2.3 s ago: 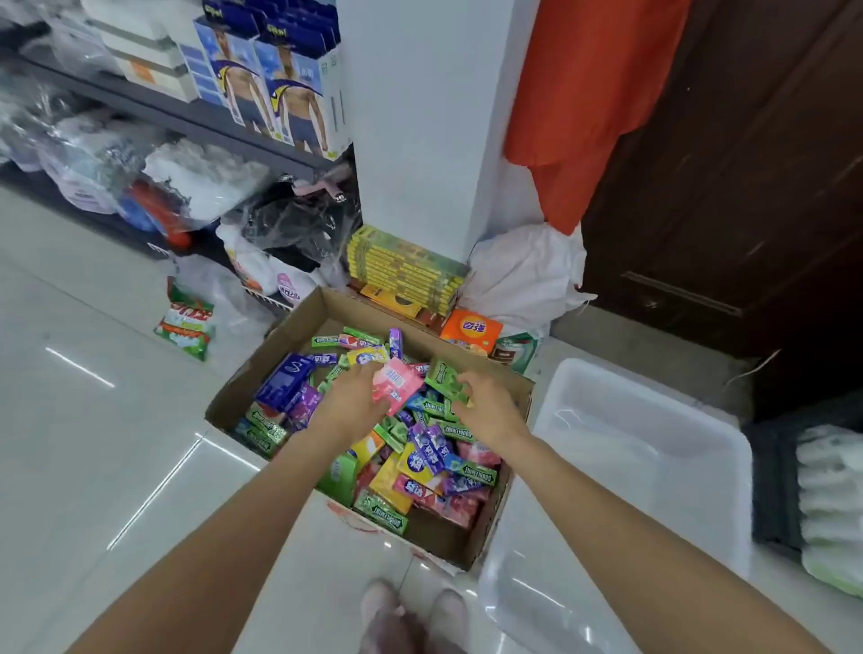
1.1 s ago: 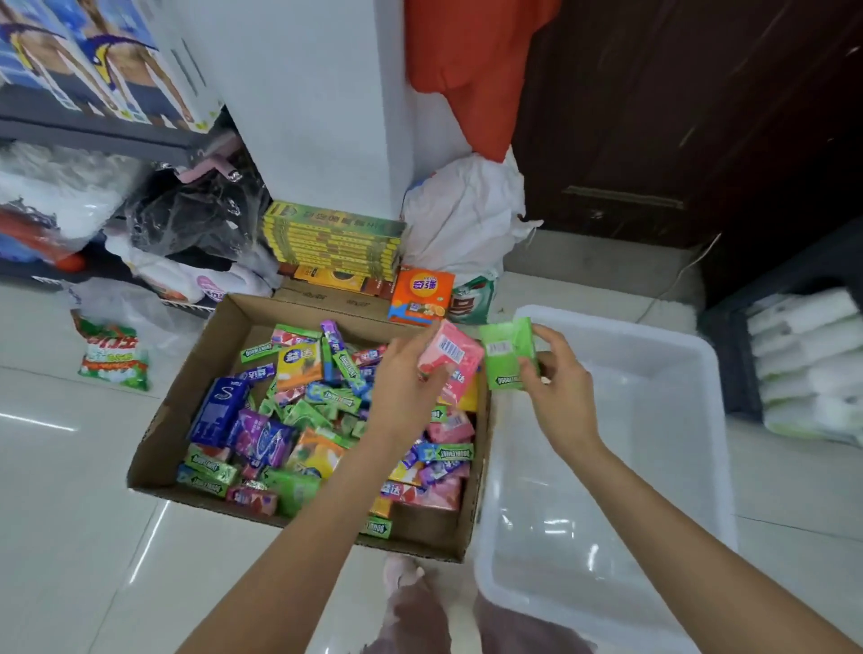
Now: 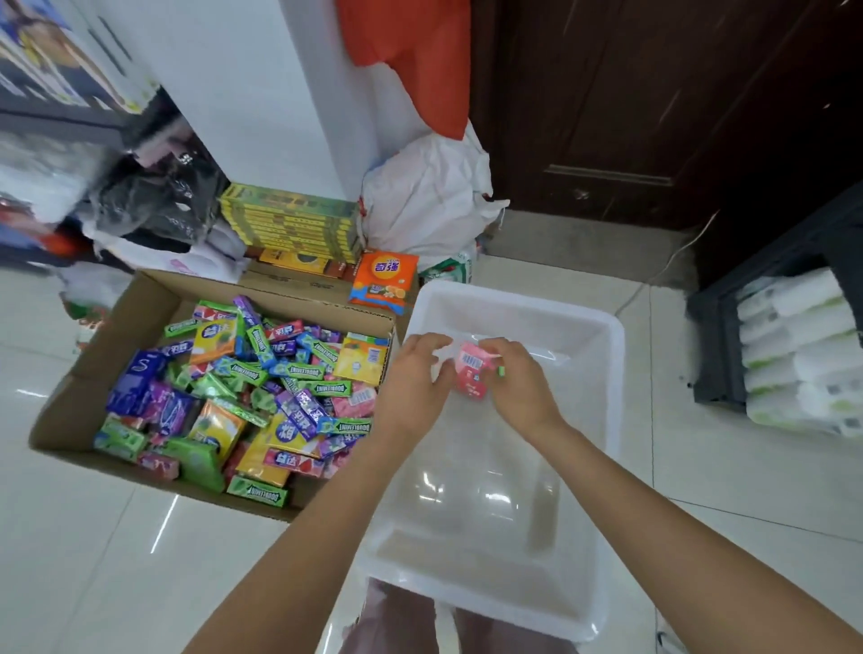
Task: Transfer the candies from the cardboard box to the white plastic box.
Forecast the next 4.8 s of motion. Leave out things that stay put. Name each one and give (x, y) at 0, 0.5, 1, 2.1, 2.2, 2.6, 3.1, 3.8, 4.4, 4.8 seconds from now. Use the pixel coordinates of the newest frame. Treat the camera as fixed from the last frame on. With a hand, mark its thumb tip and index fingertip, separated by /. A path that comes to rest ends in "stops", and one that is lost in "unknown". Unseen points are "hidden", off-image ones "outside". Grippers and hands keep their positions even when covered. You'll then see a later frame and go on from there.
yellow gum box: (214, 340) (214, 340) (214, 340) (249, 331) (294, 327) (482, 376) (466, 372) stops
red gum stick pack: (283, 330) (283, 330) hidden (324, 342) (360, 338) (518, 390) (513, 378) (506, 362) stops
green and blue gum stick pack: hidden hidden hidden hidden hidden hidden hidden (260, 357) (250, 350) (353, 350)
blue and green gum stick packs: hidden hidden hidden hidden hidden hidden hidden hidden (302, 354) (410, 339)
left hand: (446, 358)/(449, 337) (214, 375)/(207, 350) (217, 356)/(204, 331) (234, 336)/(228, 314) (279, 337)/(272, 313) (469, 376)/(466, 344) (430, 378)/(434, 350) (249, 383)/(242, 341) (245, 361)/(248, 336) (349, 363)/(351, 339)
right hand: (488, 371)/(478, 344) (267, 365)/(271, 332) (229, 366)/(251, 317) (300, 324)/(305, 314) (344, 322)/(346, 310) (518, 386)/(517, 364) (480, 385)/(470, 354) (278, 404)/(288, 353) (275, 369)/(305, 347) (379, 331)/(400, 329)

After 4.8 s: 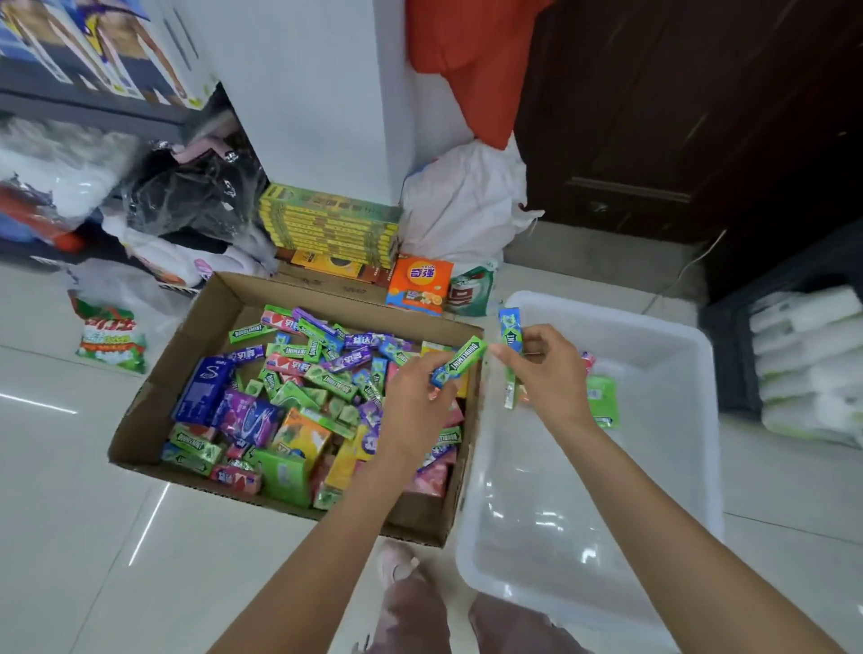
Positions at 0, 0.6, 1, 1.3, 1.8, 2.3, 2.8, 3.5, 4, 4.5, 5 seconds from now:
green and blue gum stick pack: (458, 361) (548, 368) (543, 371) stops
blue and green gum stick packs: (511, 351) (593, 399) stops
purple gum box: (252, 419) (252, 419) (252, 419) (252, 419) (262, 417) (250, 434) (303, 385) (543, 450) (518, 444) stops
yellow and green gum boxes: (301, 434) (301, 434) (301, 434) (301, 434) (301, 434) (294, 442) (362, 376) (584, 457) (578, 464) stops
left hand: (456, 375)/(454, 350) (545, 384)/(533, 357) (519, 381)/(516, 352) (322, 405)/(310, 379) (269, 424)/(244, 380) (262, 447)/(241, 406) (310, 354)/(291, 373) (540, 426)/(521, 409) (461, 409)/(457, 385) (304, 413)/(285, 371) (301, 400)/(292, 346)
right hand: (489, 343)/(507, 341) (585, 392)/(595, 388) (538, 381)/(539, 351) (388, 383)/(385, 353) (286, 417)/(292, 370) (279, 426)/(289, 389) (366, 357)/(380, 341) (597, 444)/(596, 416) (510, 402)/(496, 377) (336, 424)/(348, 369) (343, 414)/(354, 392)

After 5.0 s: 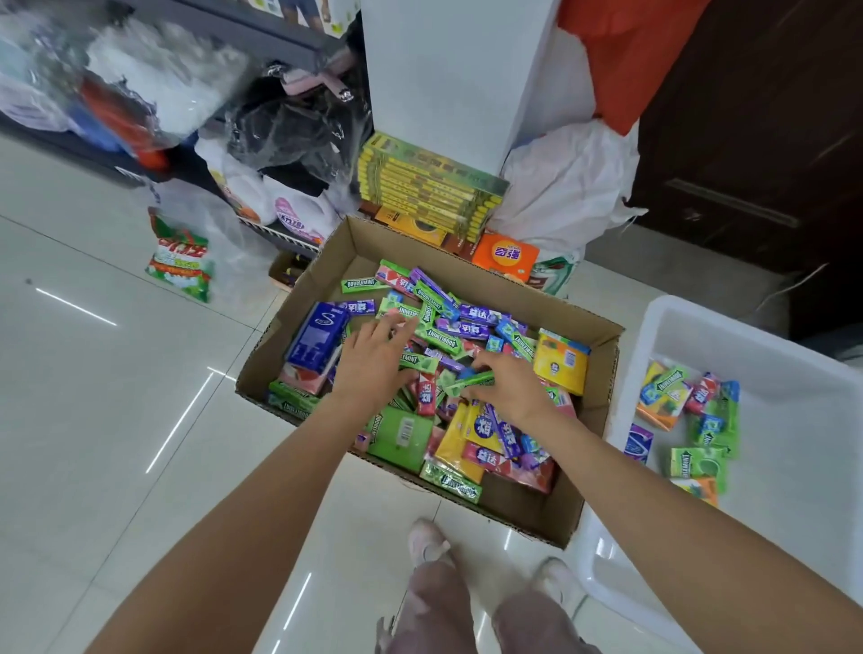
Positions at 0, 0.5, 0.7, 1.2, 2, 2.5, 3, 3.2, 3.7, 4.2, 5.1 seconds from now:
green gum stick packs: (419, 361) (434, 349) (444, 356) (645, 401) (659, 438) stops
green gum stick packs: (472, 382) (490, 355) (497, 360) (678, 405) (690, 431) (697, 445) (697, 445) (697, 445) hidden hidden hidden
yellow gum box with purple stick packs: (491, 429) (491, 429) (491, 429) (491, 429) (491, 429) (491, 429) (492, 415) (498, 408) (661, 411) (690, 468) (644, 493)
left hand: (417, 366)/(416, 309) (426, 353)/(432, 323) (443, 357)/(443, 335) (649, 403)/(629, 430) (698, 440)/(681, 415) (475, 416)/(462, 389) (485, 428)/(468, 395) (492, 417)/(485, 396) (674, 407)/(674, 389) (684, 462)/(679, 434) (413, 429)/(404, 388)
right hand: (461, 389)/(470, 368) (478, 341)/(494, 337) (484, 343)/(499, 342) (695, 389)/(683, 377) (733, 449)/(721, 418) (523, 417)/(516, 375) (503, 434)/(500, 379) (501, 427)/(504, 377) (659, 428)/(673, 378) (718, 495)/(716, 450) (467, 456)/(460, 398)

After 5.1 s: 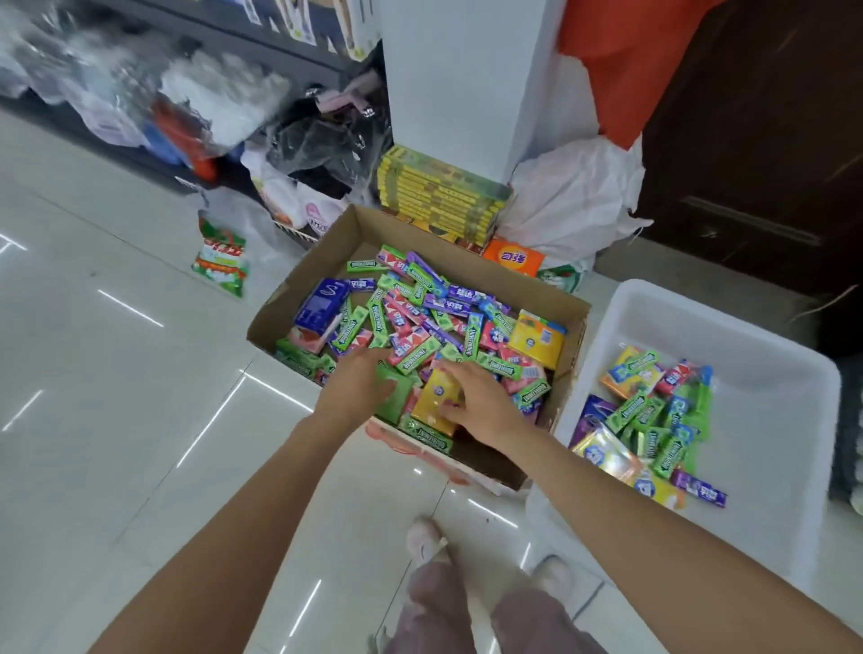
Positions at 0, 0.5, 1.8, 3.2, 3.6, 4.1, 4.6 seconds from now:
green gum box: (392, 392) (393, 389) (638, 420) (609, 391) (609, 391) (609, 391) hidden
yellow gum box: (437, 399) (442, 404) (679, 436) (687, 444) stops
red and green gum stick packs: hidden hidden hidden (404, 305) (403, 306) (394, 292) (539, 288)
purple and green gum stick packs: hidden hidden hidden (425, 271) (425, 286) (433, 290) (582, 291)
left hand: (393, 380)/(389, 346) (390, 376)/(390, 358) (640, 422)/(635, 382) (401, 302)/(395, 270) (400, 309)/(400, 279) (393, 289)/(388, 267) (546, 297)/(540, 265)
right hand: (437, 406)/(437, 358) (435, 398)/(444, 373) (692, 441)/(703, 412) (426, 300)/(442, 264) (431, 300)/(440, 282) (441, 296)/(446, 289) (589, 310)/(595, 304)

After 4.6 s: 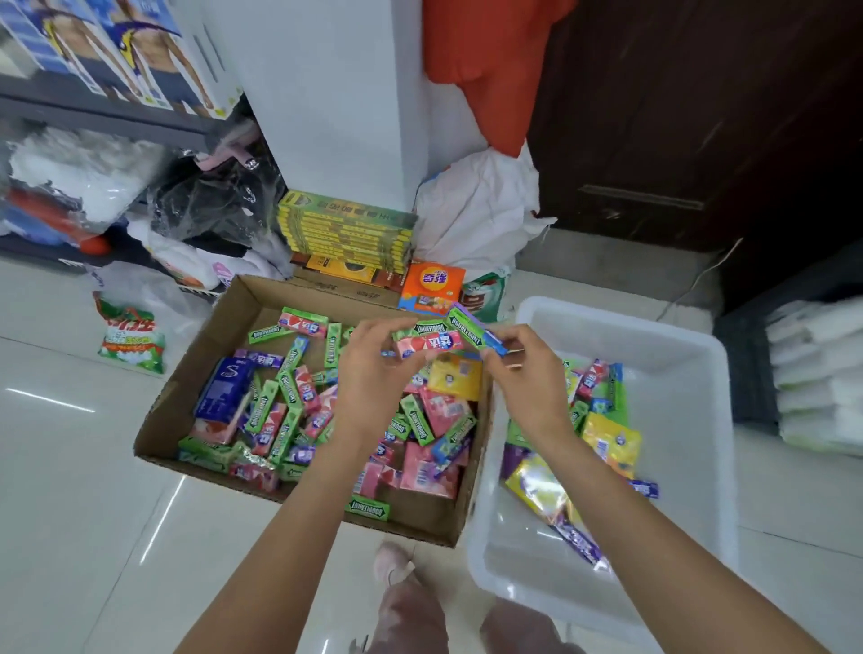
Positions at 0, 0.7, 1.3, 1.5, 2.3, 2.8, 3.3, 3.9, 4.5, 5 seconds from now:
red and green gum stick packs: (429, 338) (561, 416) (538, 408) stops
purple and green gum stick packs: (475, 329) (594, 408) (575, 410) (575, 410) (575, 410) (575, 410) (575, 410) hidden hidden hidden
purple gum stick packs: hidden hidden (365, 384) (365, 384) (371, 384) (348, 374) (385, 354) (568, 391) (581, 400) (581, 400)
purple gum stick packs: hidden hidden hidden (373, 361) (389, 362) (375, 367) (418, 344) (599, 415) hidden hidden
left hand: (435, 350)/(422, 318) (556, 421)/(558, 386) (353, 372)/(341, 348) (345, 379)/(330, 338) (362, 384)/(362, 367) (334, 366)/(335, 355) (373, 354)/(370, 337) (580, 400)/(572, 375) (452, 376)/(434, 347) (456, 381)/(439, 351)
right hand: (483, 348)/(488, 341) (598, 420)/(598, 398) (397, 382)/(400, 348) (366, 387)/(380, 338) (384, 386)/(399, 333) (392, 387)/(382, 354) (412, 362)/(425, 343) (605, 428)/(605, 407) (486, 395)/(510, 343) (480, 401)/(495, 348)

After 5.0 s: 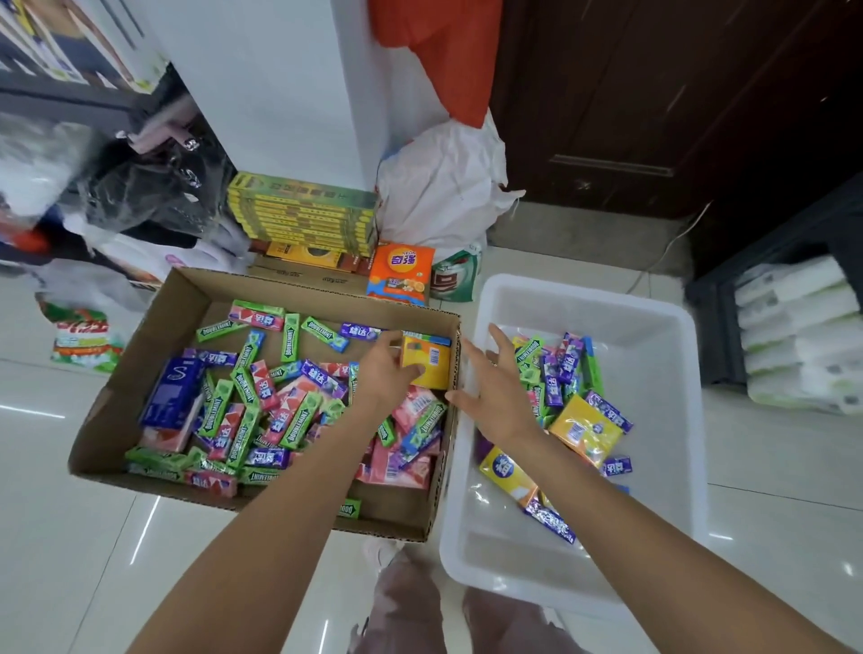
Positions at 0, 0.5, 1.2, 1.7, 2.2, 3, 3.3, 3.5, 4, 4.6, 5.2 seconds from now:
yellow gum box: (425, 360) (339, 371) (309, 369) (502, 363) (555, 352) stops
pink gum box: (413, 406) (385, 374) (394, 395) (546, 375) (578, 424) (593, 417) stops
red gum stick pack: (264, 384) (264, 384) (264, 384) (264, 384) (264, 384) (264, 384) (264, 384) (266, 377) (285, 373) (334, 333) (568, 366)
purple gum stick pack: (324, 379) (324, 379) (324, 379) (324, 379) (324, 379) (324, 379) (324, 379) (325, 379) (326, 368) (381, 326) (613, 375)
left hand: (422, 367)/(403, 337) (327, 372)/(316, 351) (286, 370)/(278, 346) (491, 370)/(492, 326) (530, 382)/(524, 336) (249, 410)/(230, 365) (268, 399)/(247, 358) (274, 390)/(253, 357) (273, 393)/(275, 362) (332, 350)/(330, 313) (577, 384)/(563, 353)
right hand: (447, 388)/(460, 330) (386, 383)/(379, 344) (367, 360)/(368, 358) (573, 369)/(562, 345) (592, 397)/(578, 365) (291, 409)/(299, 354) (304, 400)/(316, 352) (313, 395)/(328, 370) (315, 376)/(326, 360) (363, 340)/(374, 330) (615, 392)/(620, 358)

